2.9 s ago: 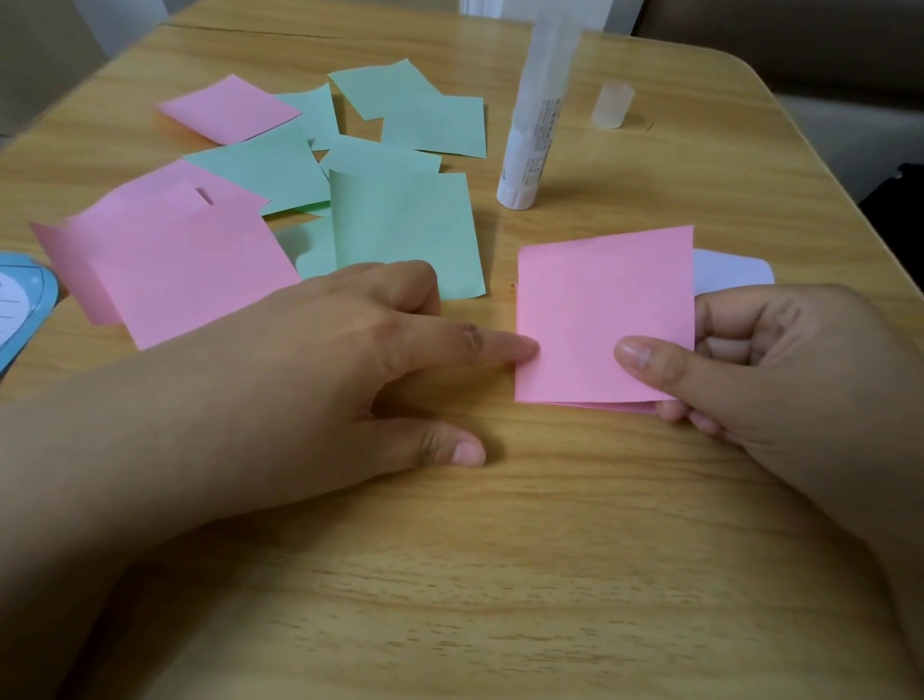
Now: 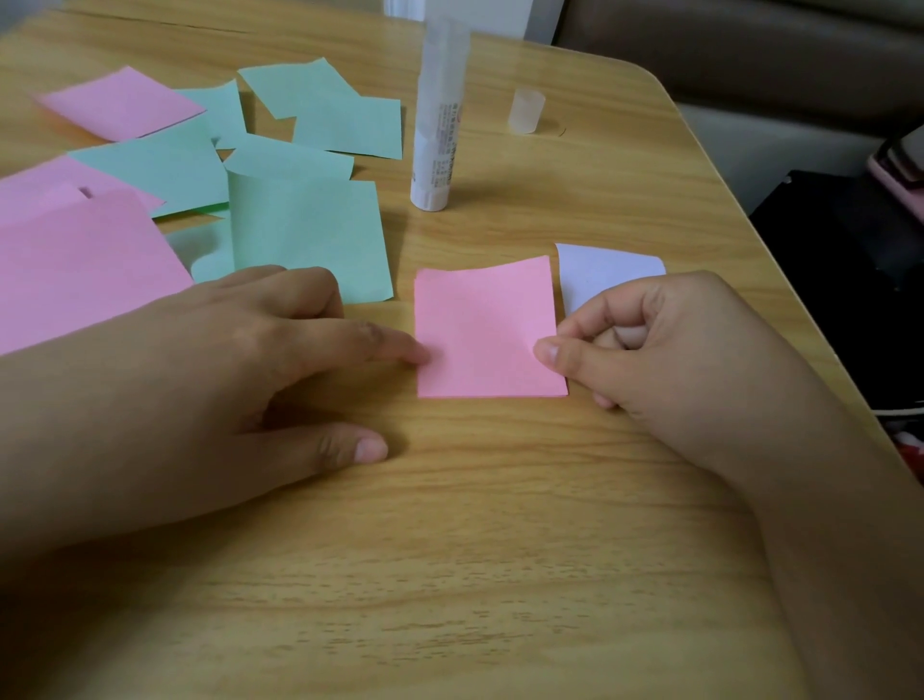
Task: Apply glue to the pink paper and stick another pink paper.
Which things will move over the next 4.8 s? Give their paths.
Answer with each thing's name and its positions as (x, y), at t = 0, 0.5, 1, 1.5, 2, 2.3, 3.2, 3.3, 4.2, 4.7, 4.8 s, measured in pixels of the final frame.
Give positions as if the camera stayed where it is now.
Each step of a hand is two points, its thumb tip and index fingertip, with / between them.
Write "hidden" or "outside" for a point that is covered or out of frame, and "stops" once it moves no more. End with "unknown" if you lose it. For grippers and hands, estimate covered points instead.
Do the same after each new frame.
pink paper square: (488, 332) (485, 330) (487, 328) (486, 330) (455, 339) (472, 340) (485, 339) (483, 344) (468, 332) (459, 334) (459, 336)
right hand: (524, 342)/(548, 365) (520, 351)/(551, 366) (518, 356)/(551, 365) (518, 361)/(551, 370) (497, 352)/(450, 321) (503, 348)/(465, 315) (434, 411)/(459, 214) (432, 411)/(450, 211) (521, 261)/(498, 291) (498, 271)/(500, 289) (493, 270)/(505, 288)

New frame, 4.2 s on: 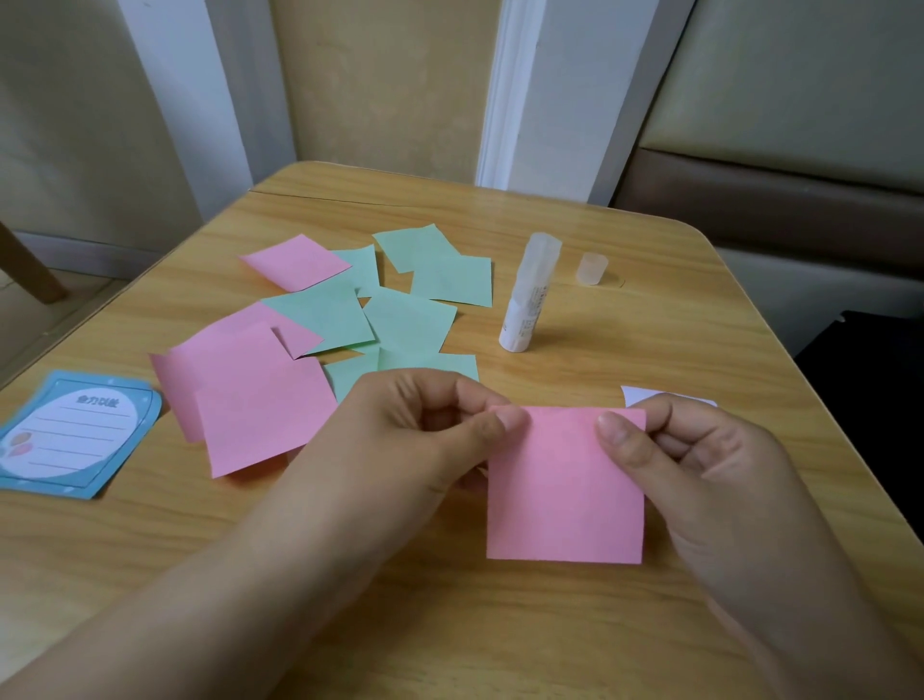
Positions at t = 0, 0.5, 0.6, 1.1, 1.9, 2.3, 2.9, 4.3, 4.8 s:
pink paper square: (564, 485) (557, 484) (557, 486) (561, 480) (561, 475) (558, 374) (556, 502) (567, 497) (564, 502)
left hand: (539, 420)/(538, 427) (530, 406)/(526, 422) (529, 408)/(524, 421) (537, 406)/(529, 421) (532, 406)/(522, 417) (588, 419)/(597, 395) (547, 417)/(544, 446) (533, 555)/(505, 547) (519, 554)/(494, 562)
right hand: (606, 436)/(584, 450) (587, 439)/(587, 450) (584, 440)/(592, 451) (606, 412)/(597, 440) (618, 416)/(604, 436) (578, 413)/(518, 411) (559, 421)/(560, 443) (579, 473)/(579, 446) (586, 484)/(552, 463)

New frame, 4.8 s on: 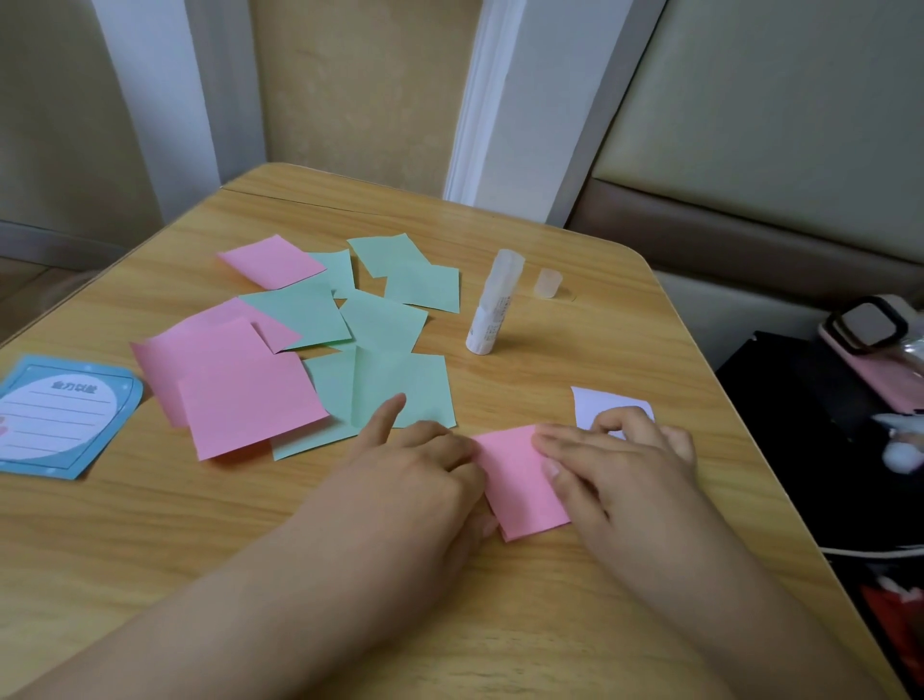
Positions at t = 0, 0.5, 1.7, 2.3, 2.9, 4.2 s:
pink paper square: (523, 482) (522, 453) (529, 474) (529, 478) (532, 476) (501, 482)
left hand: (484, 524)/(461, 537) (482, 529)/(458, 548) (476, 473)/(512, 445) (475, 476)/(519, 443) (482, 479)/(519, 449) (460, 486)/(471, 487)
right hand: (541, 466)/(512, 451) (530, 495)/(492, 479) (560, 551)/(509, 519) (584, 541)/(537, 518) (534, 575)/(489, 537) (500, 541)/(495, 504)

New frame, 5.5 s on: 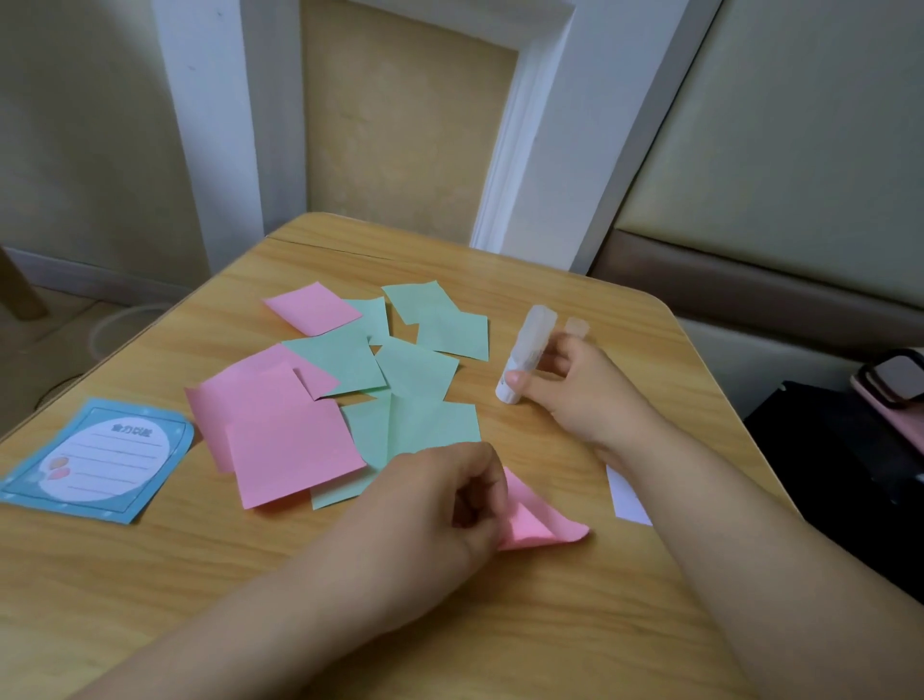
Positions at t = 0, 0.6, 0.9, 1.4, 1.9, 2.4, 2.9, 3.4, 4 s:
pink paper square: (534, 517) (536, 539) (532, 528) (526, 531) (528, 534) (527, 549) (536, 541) stops
glue stick: (525, 354) (708, 638) (600, 591) (583, 585) (569, 610) (626, 420) (572, 356) (562, 354) (563, 354)
left hand: (509, 511)/(506, 514) (502, 544)/(525, 537) (500, 540)/(519, 529) (499, 539)/(519, 523) (497, 536)/(518, 527) (491, 520)/(521, 529) (510, 537)/(530, 550) (539, 580)/(525, 548) (532, 577)/(527, 553)
right hand: (500, 374)/(518, 340) outside/(659, 598) (568, 624)/(573, 599) (551, 609)/(554, 587) (540, 656)/(539, 640) (631, 422)/(604, 417) (553, 364)/(572, 336) (542, 368)/(566, 335) (557, 375)/(593, 330)

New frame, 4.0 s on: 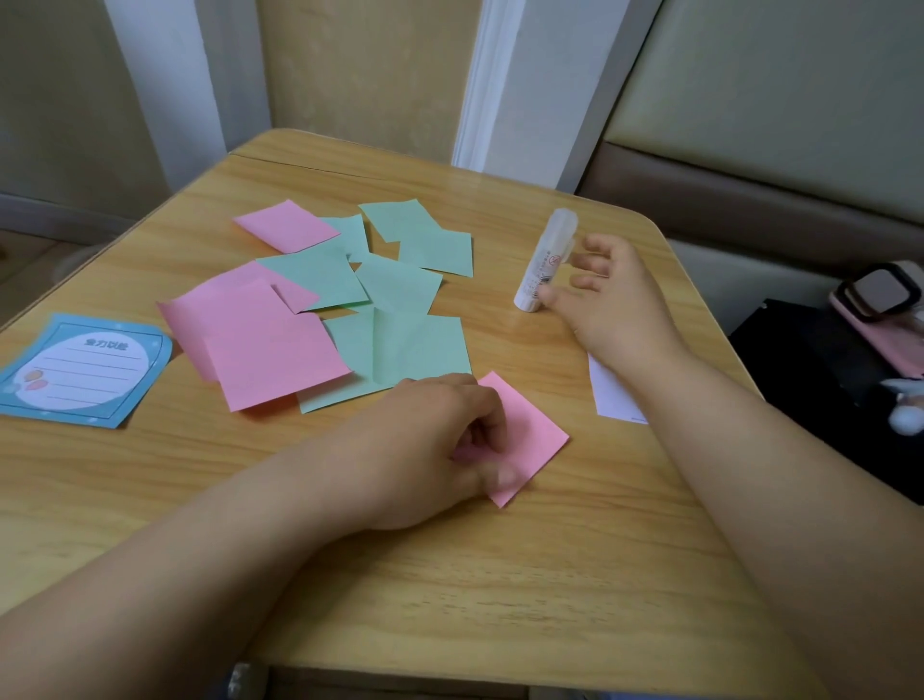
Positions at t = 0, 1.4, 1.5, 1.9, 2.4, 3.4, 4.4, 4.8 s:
pink paper square: (523, 437) (516, 417) (518, 417) (517, 417) (516, 416) (525, 424) (540, 420) (518, 425)
left hand: (517, 463)/(513, 442) (484, 450)/(467, 437) (483, 446)/(465, 434) (491, 445)/(471, 438) (492, 447)/(474, 436) (494, 449)/(500, 415) (510, 439)/(511, 396) (508, 457)/(489, 424)
right hand: (542, 285)/(579, 238) (569, 424)/(508, 390) (569, 419)/(512, 391) (568, 415)/(511, 378) (575, 442)/(518, 417) (524, 455)/(506, 355) (541, 409)/(574, 322) (533, 425)/(504, 401)

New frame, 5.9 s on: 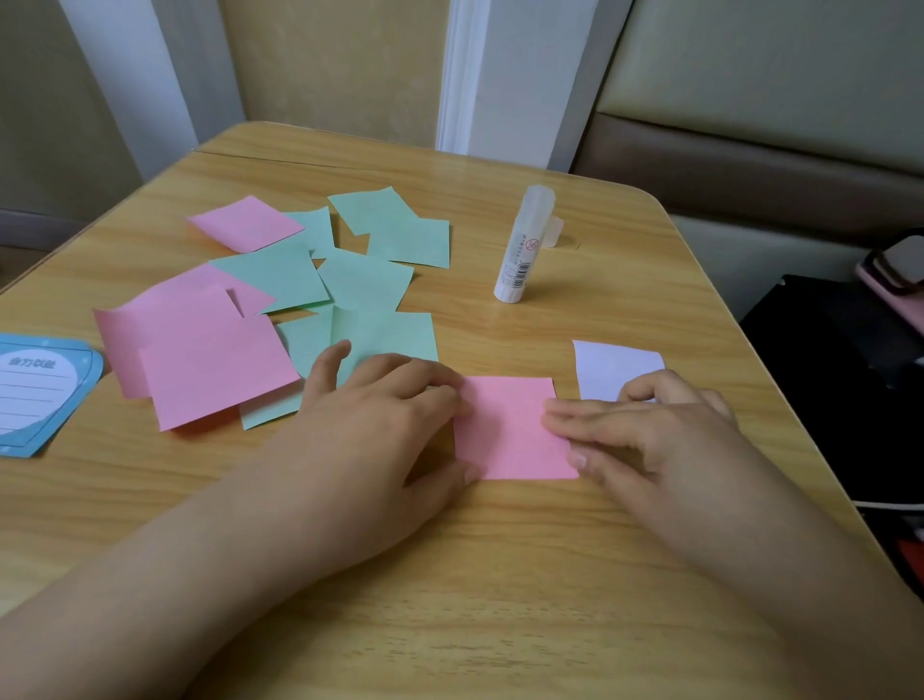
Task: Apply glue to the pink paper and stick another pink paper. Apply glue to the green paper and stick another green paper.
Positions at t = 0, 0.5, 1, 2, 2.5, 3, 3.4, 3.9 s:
pink paper square: (511, 427) (511, 426) (514, 423) (538, 380) (597, 371) (597, 331) stops
green paper square: (385, 336) (385, 336) (385, 336) (385, 336) (385, 336) (385, 336) (372, 351) (461, 362)
left hand: (475, 463)/(466, 421) (478, 463)/(471, 421) (483, 460)/(479, 398) (486, 387)/(507, 337) (367, 337)/(354, 295) (289, 327)/(335, 306) (289, 331)/(325, 311) (321, 309)/(355, 280)
right hand: (553, 443)/(517, 420) (545, 441)/(510, 405) (484, 462)/(511, 321) (562, 384)/(617, 267) (613, 392)/(648, 311) (368, 297)/(306, 282) (363, 309)/(345, 311) (510, 354)/(496, 318)

